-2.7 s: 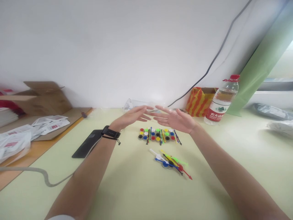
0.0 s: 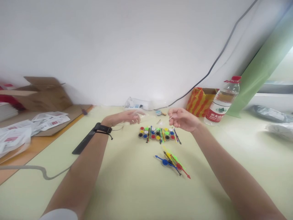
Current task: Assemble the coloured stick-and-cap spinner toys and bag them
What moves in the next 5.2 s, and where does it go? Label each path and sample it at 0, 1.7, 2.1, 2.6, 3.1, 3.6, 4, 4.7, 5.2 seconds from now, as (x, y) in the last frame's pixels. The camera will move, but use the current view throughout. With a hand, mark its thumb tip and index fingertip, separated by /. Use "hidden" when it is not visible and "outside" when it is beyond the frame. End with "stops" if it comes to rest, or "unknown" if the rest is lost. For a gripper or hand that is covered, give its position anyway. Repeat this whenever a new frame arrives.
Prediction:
clear plastic bag: (139, 117) (146, 128) (147, 129) (143, 125) stops
white arrow spinner: (161, 123) (149, 126) (148, 128) (144, 126) stops
green arrow spinner: (174, 159) (174, 159) (174, 159) (174, 159) (176, 148) (182, 119) (175, 121) (172, 119) (173, 110)
left hand: (138, 118)/(145, 115) (151, 122)/(158, 127) (152, 132)/(162, 120) (147, 125)/(155, 120) (147, 125)/(156, 119) (147, 126)/(155, 119) (147, 125)/(155, 119) (147, 125)/(155, 118) (148, 124)/(158, 118)
right hand: (172, 118)/(171, 117) (162, 122)/(157, 123) (162, 119)/(160, 121) (169, 145)/(172, 145) (174, 142)/(175, 142) (184, 116)/(184, 116) (181, 123)/(180, 121) (177, 121)/(179, 122) (184, 104)/(183, 104)

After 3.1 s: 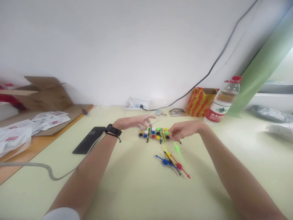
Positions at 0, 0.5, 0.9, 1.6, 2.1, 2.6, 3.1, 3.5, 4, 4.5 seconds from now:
clear plastic bag: (145, 125) (145, 124) (145, 124) (145, 124) (146, 124) (149, 128) (149, 130) (149, 128) (146, 126) (146, 126)
green arrow spinner: (177, 148) (183, 119) (175, 121) (172, 118) (175, 110) (159, 119) (153, 129) (150, 128) (147, 126) (147, 126)
yellow arrow spinner: (168, 155) (168, 155) (168, 155) (168, 155) (168, 155) (168, 155) (168, 155) (168, 155) (167, 153) (167, 145)
left hand: (148, 125)/(156, 119) (148, 125)/(156, 119) (148, 125)/(156, 119) (148, 125)/(156, 118) (149, 124)/(159, 118) (150, 126)/(164, 120) (151, 129)/(166, 121) (149, 126)/(162, 120) (146, 124)/(158, 118) (147, 124)/(160, 118)
right hand: (175, 142)/(176, 142) (185, 116)/(185, 116) (181, 122)/(181, 121) (178, 121)/(179, 122) (185, 104)/(184, 104) (169, 116)/(168, 116) (164, 125)/(159, 124) (167, 124)/(167, 124) (170, 142)/(167, 142) (168, 143)/(168, 143)

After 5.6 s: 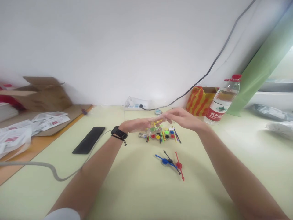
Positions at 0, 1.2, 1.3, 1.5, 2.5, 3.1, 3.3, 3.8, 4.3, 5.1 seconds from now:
clear plastic bag: (151, 130) (150, 126) (150, 126) (149, 124) (148, 123) (152, 127) (153, 130) (153, 128) (159, 121) (154, 98)
green arrow spinner: hidden (150, 126) (150, 126) (149, 125) (148, 124) (151, 126) (151, 125) (151, 123) (152, 121) (146, 104)
yellow arrow spinner: (155, 126) (146, 129) (146, 129) (145, 127) hidden hidden hidden hidden (153, 133) (154, 112)
black arrow spinner: (170, 161) (170, 161) (170, 161) (170, 161) (176, 143) (161, 117) (156, 122) (153, 127) (155, 124) (155, 106)
left hand: (152, 127)/(166, 117) (150, 121)/(161, 117) (150, 121)/(161, 117) (149, 121)/(160, 116) (148, 121)/(160, 116) (151, 125)/(164, 118) (152, 126)/(165, 119) (152, 125)/(165, 118) (156, 128)/(164, 118) (155, 100)/(157, 101)
right hand: (164, 115)/(160, 123) (182, 101)/(187, 106) (181, 100)/(192, 108) (177, 107)/(188, 110) (181, 137)/(178, 137) (169, 115)/(166, 114) (165, 118)/(161, 118) (167, 112)/(158, 118) (177, 106)/(173, 107) (153, 153)/(147, 152)

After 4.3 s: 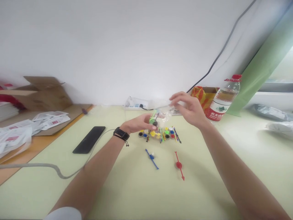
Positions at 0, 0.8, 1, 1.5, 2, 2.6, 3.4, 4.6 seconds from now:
clear plastic bag: (159, 121) (154, 98) (150, 103) (155, 139) (157, 141) (156, 142) (156, 141) (155, 144)
green arrow spinner: (152, 120) (146, 104) (146, 112) (152, 142) (155, 146) (152, 145) stops
yellow arrow spinner: (153, 133) (154, 112) (155, 117) hidden hidden hidden hidden hidden
black arrow spinner: (155, 123) (155, 106) (153, 109) (157, 144) (161, 146) (158, 147) (158, 146) hidden
blue arrow spinner: (152, 158) (152, 158) (156, 157) (159, 166) (175, 113) (168, 119) (169, 130) (158, 146)
left hand: (156, 128)/(164, 118) (155, 100)/(158, 101) (157, 112)/(155, 108) (162, 148)/(162, 140) (163, 154)/(163, 141) (163, 153)/(161, 143) (163, 150)/(161, 146) (164, 153)/(162, 147)
right hand: (177, 106)/(173, 107) (153, 153)/(147, 152) (156, 152)/(155, 152) (164, 171)/(157, 171) (172, 113)/(174, 113) (171, 114)/(169, 114) (168, 129)/(170, 134) (161, 138)/(165, 140)

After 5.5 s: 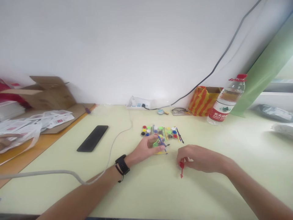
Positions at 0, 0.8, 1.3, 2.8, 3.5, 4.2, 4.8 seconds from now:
clear plastic bag: (159, 143) (160, 144) (159, 144) (160, 146) (161, 145) (161, 148) (161, 152)
green arrow spinner: (156, 144) (157, 147) (156, 147) hidden hidden hidden (158, 156)
yellow arrow spinner: (160, 152) hidden hidden hidden hidden (160, 158) (161, 163)
black arrow spinner: hidden (164, 148) (164, 148) hidden hidden (165, 155) (165, 159)
blue arrow spinner: (162, 144) (163, 146) (163, 146) (164, 148) (164, 147) (164, 152) (165, 156)
red arrow spinner: (182, 164) (189, 121) (167, 121) hidden hidden (167, 133) (167, 132)
left hand: (163, 147)/(163, 142) (168, 153)/(166, 147) (167, 152)/(166, 146) (166, 151)/(166, 148) (167, 149)/(165, 148) (159, 140)/(162, 134) (158, 142)/(161, 142)
right hand: (187, 162)/(181, 168) (182, 128)/(180, 120) (169, 124)/(166, 123) (173, 127)/(175, 135) (176, 133)/(176, 142) (175, 138)/(171, 139) (176, 134)/(171, 139)

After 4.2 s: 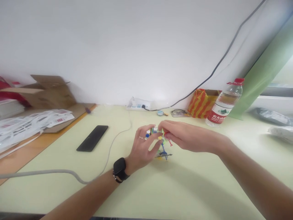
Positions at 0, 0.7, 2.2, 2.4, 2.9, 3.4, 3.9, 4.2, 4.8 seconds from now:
red arrow spinner: (167, 134) (167, 133) (166, 142) (166, 142) (164, 141) (162, 140) (160, 140) (159, 139) (159, 141)
left hand: (159, 141)/(162, 135) (158, 142)/(161, 143) (157, 147)/(162, 148) stops
right hand: (174, 139)/(171, 140) (176, 135)/(171, 140) (172, 143)/(172, 154) (171, 143)/(172, 154) (168, 142)/(168, 148) (168, 141)/(166, 147) (166, 138)/(164, 140) (164, 154)/(160, 147) (161, 136)/(162, 138)

